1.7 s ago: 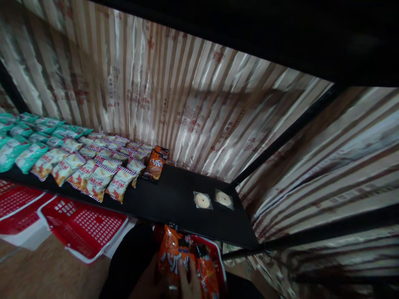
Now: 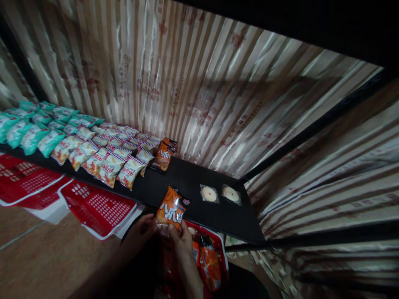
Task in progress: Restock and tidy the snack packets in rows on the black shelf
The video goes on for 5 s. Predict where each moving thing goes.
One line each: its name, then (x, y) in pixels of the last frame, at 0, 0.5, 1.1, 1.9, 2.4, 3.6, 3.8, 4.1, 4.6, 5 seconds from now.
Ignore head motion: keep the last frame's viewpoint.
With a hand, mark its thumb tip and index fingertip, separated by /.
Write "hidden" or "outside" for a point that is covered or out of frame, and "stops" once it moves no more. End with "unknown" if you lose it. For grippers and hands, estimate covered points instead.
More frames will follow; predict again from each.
orange snack packet: (171, 209) (168, 194) (164, 181) (162, 168) (160, 164) (160, 162) (160, 162) (161, 161) (160, 162) (158, 167)
left hand: (158, 226)/(156, 217) (152, 208)/(152, 203) (148, 195)/(149, 190) (150, 190)/(153, 180) (151, 185)/(153, 175) (151, 183)/(155, 171) (152, 182)/(155, 170) (152, 182)/(155, 169) (153, 182)/(154, 172) (155, 188)/(158, 178)
right hand: (170, 224)/(172, 215) (164, 207)/(167, 201) (160, 192)/(164, 187) (160, 179)/(162, 174) (159, 174)/(162, 170) (160, 169)/(165, 166) (160, 169)/(166, 166) (160, 169)/(166, 166) (162, 172)/(168, 167) (170, 189)/(170, 182)

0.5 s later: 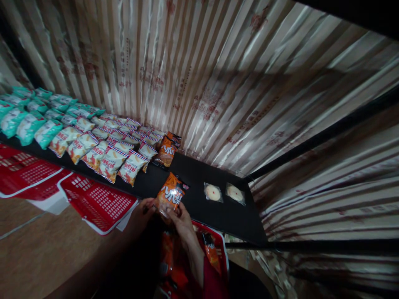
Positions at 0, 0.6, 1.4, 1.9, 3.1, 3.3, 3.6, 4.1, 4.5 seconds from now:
orange snack packet: (172, 194) (167, 179) (165, 165) (163, 161) (163, 158) (163, 159) (164, 157) (164, 158) (161, 163)
left hand: (155, 207)/(155, 201) (150, 192)/(151, 187) (153, 188)/(156, 177) (153, 182)/(156, 172) (154, 180)/(158, 167) (154, 179)/(158, 167) (154, 179)/(158, 166) (155, 179)/(157, 168) (157, 185)/(160, 175)
right hand: (167, 208)/(171, 201) (163, 190)/(167, 185) (163, 176)/(165, 171) (162, 171)/(165, 166) (163, 166)/(168, 162) (163, 166)/(168, 162) (163, 165)/(169, 162) (165, 169)/(171, 163) (174, 187)/(173, 179)

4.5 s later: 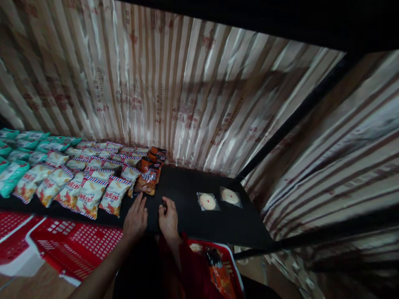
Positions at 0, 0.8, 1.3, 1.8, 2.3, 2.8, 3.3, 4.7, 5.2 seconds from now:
orange snack packet: hidden (191, 271) (191, 271) (191, 271) (191, 271) (191, 271) (187, 284) (192, 288) (193, 278)
left hand: (145, 209)/(148, 196) outside/(192, 284) outside/(183, 280) outside/(175, 278) outside/(181, 281) outside/(185, 275) (180, 284)/(170, 267) (174, 264)/(177, 272) (178, 258)/(182, 262)
right hand: (163, 207)/(162, 198) outside outside/(180, 297) outside/(184, 293) (190, 298)/(184, 284) (188, 293)/(185, 280) outside/(187, 290) (189, 290)/(186, 278) unknown

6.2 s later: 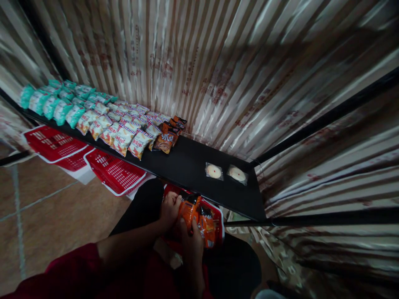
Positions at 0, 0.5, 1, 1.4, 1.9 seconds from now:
orange snack packet: (188, 213) (185, 211) (178, 203) (175, 196) (174, 196)
left hand: (178, 197)/(177, 200) (175, 196)/(177, 203) (174, 192)/(176, 200) (178, 196)/(175, 195) (172, 184)/(175, 188)
right hand: (183, 220)/(185, 217) (180, 219)/(186, 212) (178, 216)/(180, 206) (175, 211)/(176, 202) (175, 203)/(184, 197)

